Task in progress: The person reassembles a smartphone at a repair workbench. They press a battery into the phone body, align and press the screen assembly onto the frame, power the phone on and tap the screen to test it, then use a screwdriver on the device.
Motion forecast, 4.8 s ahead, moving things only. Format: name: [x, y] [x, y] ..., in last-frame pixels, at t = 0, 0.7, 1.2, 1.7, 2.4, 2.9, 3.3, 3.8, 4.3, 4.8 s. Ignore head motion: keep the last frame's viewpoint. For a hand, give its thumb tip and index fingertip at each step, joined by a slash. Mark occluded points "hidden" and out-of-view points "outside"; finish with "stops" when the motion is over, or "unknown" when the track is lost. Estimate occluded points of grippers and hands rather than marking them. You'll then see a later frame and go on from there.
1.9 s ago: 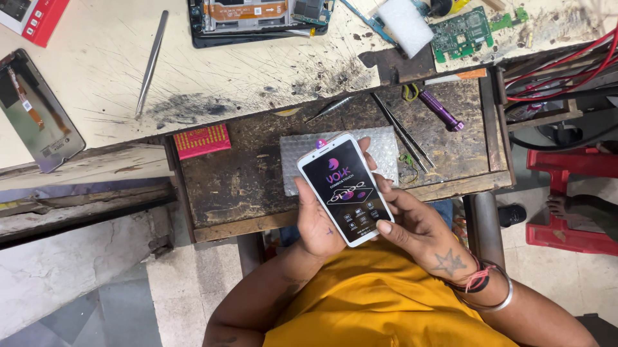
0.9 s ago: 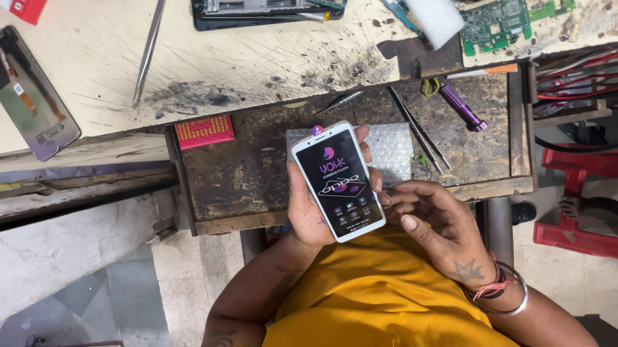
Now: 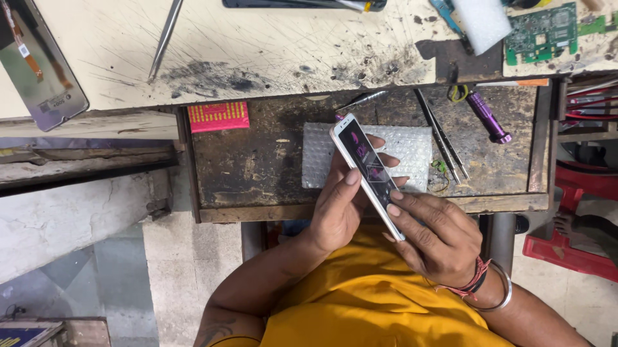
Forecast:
white smartphone screen with printed film: [369, 176] [364, 177] [360, 171] [358, 153] [381, 111] [383, 116] [385, 114] [380, 114] stops
left hand: [351, 173]/[362, 132] [355, 177]/[349, 116] [341, 163]/[353, 114] [313, 130]/[379, 111] [336, 78]/[410, 75] [341, 90]/[412, 85] [376, 103]/[417, 100] [368, 102]/[407, 92] [366, 111]/[411, 86] [377, 111]/[405, 62]
right hand: [392, 228]/[392, 205] [385, 231]/[386, 208] [381, 229]/[379, 203] [365, 216]/[359, 193] [381, 177]/[421, 136] [378, 177]/[401, 143] [381, 170]/[389, 141] [384, 168]/[388, 146] [407, 148]/[400, 136] [404, 159]/[390, 153]

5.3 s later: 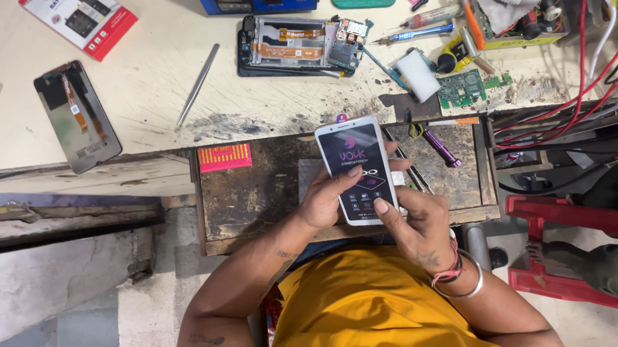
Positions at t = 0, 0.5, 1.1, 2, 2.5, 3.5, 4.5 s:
white smartphone screen with printed film: [357, 171] [361, 188] [361, 188] [358, 194] [366, 194] [382, 204] [381, 196]
smartphone body with metal frame: hidden [370, 186] [373, 186] [370, 193] [378, 193] [390, 203] hidden
left hand: [358, 170]/[380, 138] [361, 193]/[367, 186] [352, 161]/[347, 121] [351, 155]/[359, 133] [358, 157]/[361, 140] [370, 169]/[374, 161] [365, 160]/[365, 131]
right hand: [380, 204]/[380, 202] [382, 210]/[387, 195] [371, 224]/[381, 206] [350, 235]/[366, 227] [361, 237]/[375, 226] [375, 247]/[390, 237] [404, 228]/[411, 188]

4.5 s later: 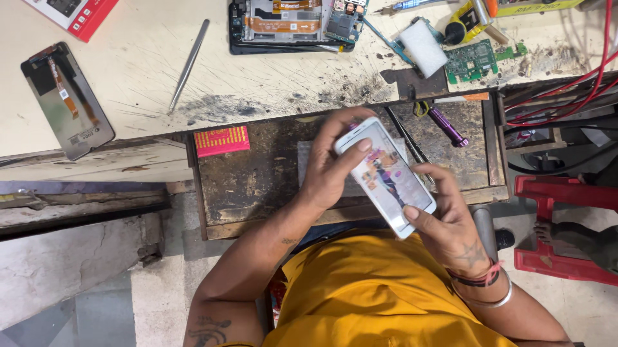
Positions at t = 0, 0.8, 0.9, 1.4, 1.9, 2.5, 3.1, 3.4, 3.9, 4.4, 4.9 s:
white smartphone screen with printed film: [385, 177] [397, 182] [396, 184] [385, 169] [371, 153] [374, 157] [376, 159] [371, 155] [363, 155] stops
left hand: [369, 141]/[368, 110] [362, 138]/[375, 142] [363, 137]/[378, 139] [381, 164]/[397, 161] [328, 131]/[396, 126] [332, 133]/[395, 133] [333, 134]/[391, 134] [330, 134]/[391, 132] [323, 134]/[383, 130] [322, 132]/[381, 126] [322, 132]/[381, 124]
right hand: [410, 211]/[417, 169] [437, 228]/[397, 175] [433, 228]/[396, 176] [379, 220]/[400, 170] [397, 239]/[392, 198] [403, 213]/[396, 173] [408, 203]/[403, 161] [406, 218]/[401, 180] [411, 213]/[407, 179] [414, 211]/[409, 175] [416, 207]/[410, 173]

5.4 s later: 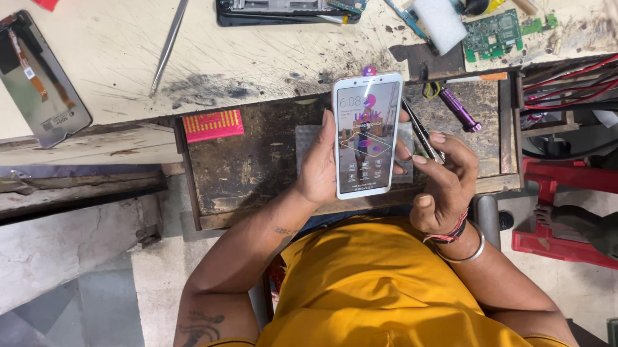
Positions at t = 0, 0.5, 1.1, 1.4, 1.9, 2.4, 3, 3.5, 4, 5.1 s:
white smartphone screen with printed film: [366, 136] [375, 141] [375, 142] [373, 139] [372, 140] [374, 142] [383, 171] [406, 145] [391, 152] [301, 161]
left hand: [321, 111]/[387, 101] [332, 117]/[392, 108] [332, 113]/[396, 110] [329, 111]/[394, 113] [327, 112]/[395, 117] [338, 120]/[399, 119] [391, 179]/[415, 133] [392, 191]/[398, 106] [389, 195]/[386, 108] [319, 194]/[304, 121]
right hand: [424, 197]/[419, 160] [387, 212]/[373, 170] [410, 204]/[400, 160] [386, 213]/[378, 176] [390, 215]/[385, 171] [432, 187]/[436, 143] [413, 155]/[405, 135] [429, 132]/[435, 121] [393, 200]/[402, 107] [377, 188]/[393, 122]

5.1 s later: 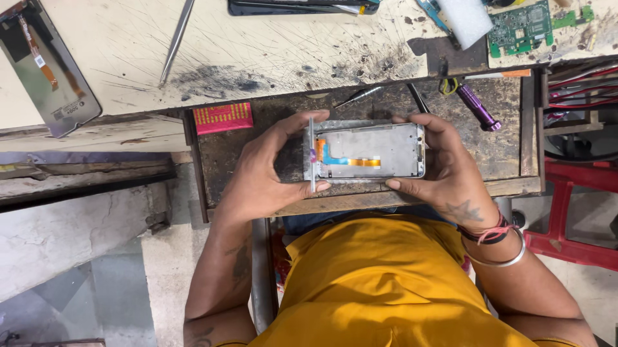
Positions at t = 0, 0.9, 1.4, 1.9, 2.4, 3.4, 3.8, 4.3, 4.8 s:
white smartphone screen with printed film: [312, 154] [401, 153] [420, 149] [430, 151] [433, 152] [442, 147] stops
smartphone body with metal frame: [369, 151] [343, 147] stops
yellow glue tube with black cap: outside outside outside outside outside [421, 161] [430, 171] [406, 173] [404, 184]
left hand: [329, 189]/[317, 113] [374, 187]/[393, 113] [401, 179]/[415, 113] [407, 182]/[420, 115] [390, 168]/[388, 126] [412, 187]/[416, 136] [421, 191]/[414, 139] [394, 167]/[401, 147] [388, 180]/[400, 163]
right hand: [389, 184]/[409, 116] [461, 160]/[499, 125] [467, 160]/[497, 128] [490, 125]/[519, 97] outside [425, 171]/[427, 135] [424, 167]/[435, 154] [414, 174]/[412, 158] [407, 190]/[410, 165]

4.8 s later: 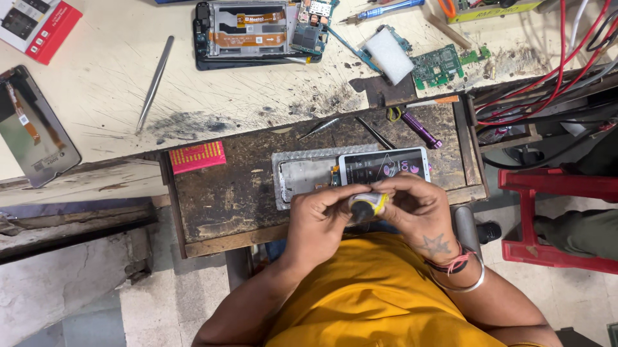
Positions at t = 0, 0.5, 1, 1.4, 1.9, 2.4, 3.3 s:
yellow glue tube with black cap: [368, 205] [380, 208] [398, 193] [397, 201] [390, 206] [382, 218] [380, 217]
left hand: [356, 204]/[364, 187] [371, 212]/[382, 197] [371, 201]/[369, 179] [370, 202]/[368, 188] [363, 212]/[359, 202] [355, 221]/[355, 217] [351, 220]/[350, 216]
right hand: [375, 211]/[376, 188] [379, 221]/[383, 200] [395, 204]/[407, 192] [396, 210]/[405, 197] [392, 217]/[397, 205] [385, 223]/[387, 214] [384, 225]/[387, 213]

